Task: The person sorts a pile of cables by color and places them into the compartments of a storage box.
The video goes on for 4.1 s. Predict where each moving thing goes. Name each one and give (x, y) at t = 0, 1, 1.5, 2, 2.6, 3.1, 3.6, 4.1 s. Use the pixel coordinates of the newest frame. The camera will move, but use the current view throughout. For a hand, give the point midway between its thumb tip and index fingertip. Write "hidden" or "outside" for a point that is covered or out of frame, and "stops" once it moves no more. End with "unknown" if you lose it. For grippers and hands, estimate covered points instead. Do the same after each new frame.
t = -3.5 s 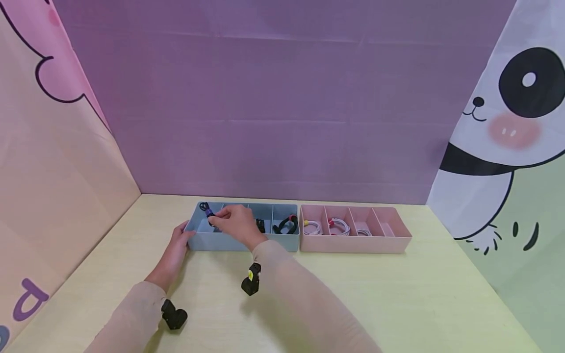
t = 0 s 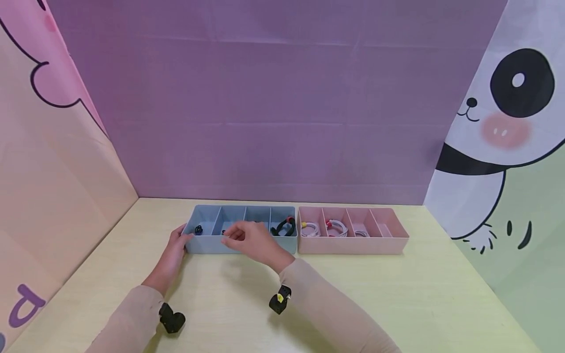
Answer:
right hand: (218, 239) (242, 245) (259, 244) (281, 243) (305, 244) (322, 243) (337, 241) (350, 239)

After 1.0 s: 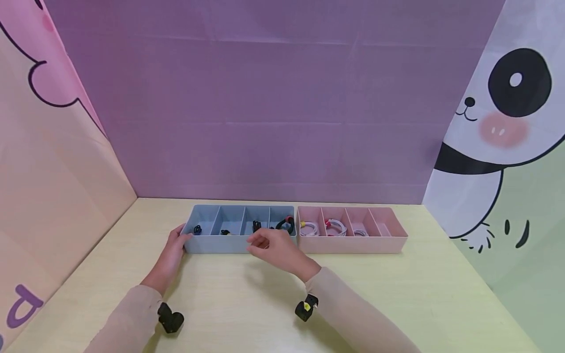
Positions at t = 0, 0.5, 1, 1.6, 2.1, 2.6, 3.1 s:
right hand: (241, 244) (258, 244) (280, 242) (304, 244) (321, 243) (336, 240) (348, 238)

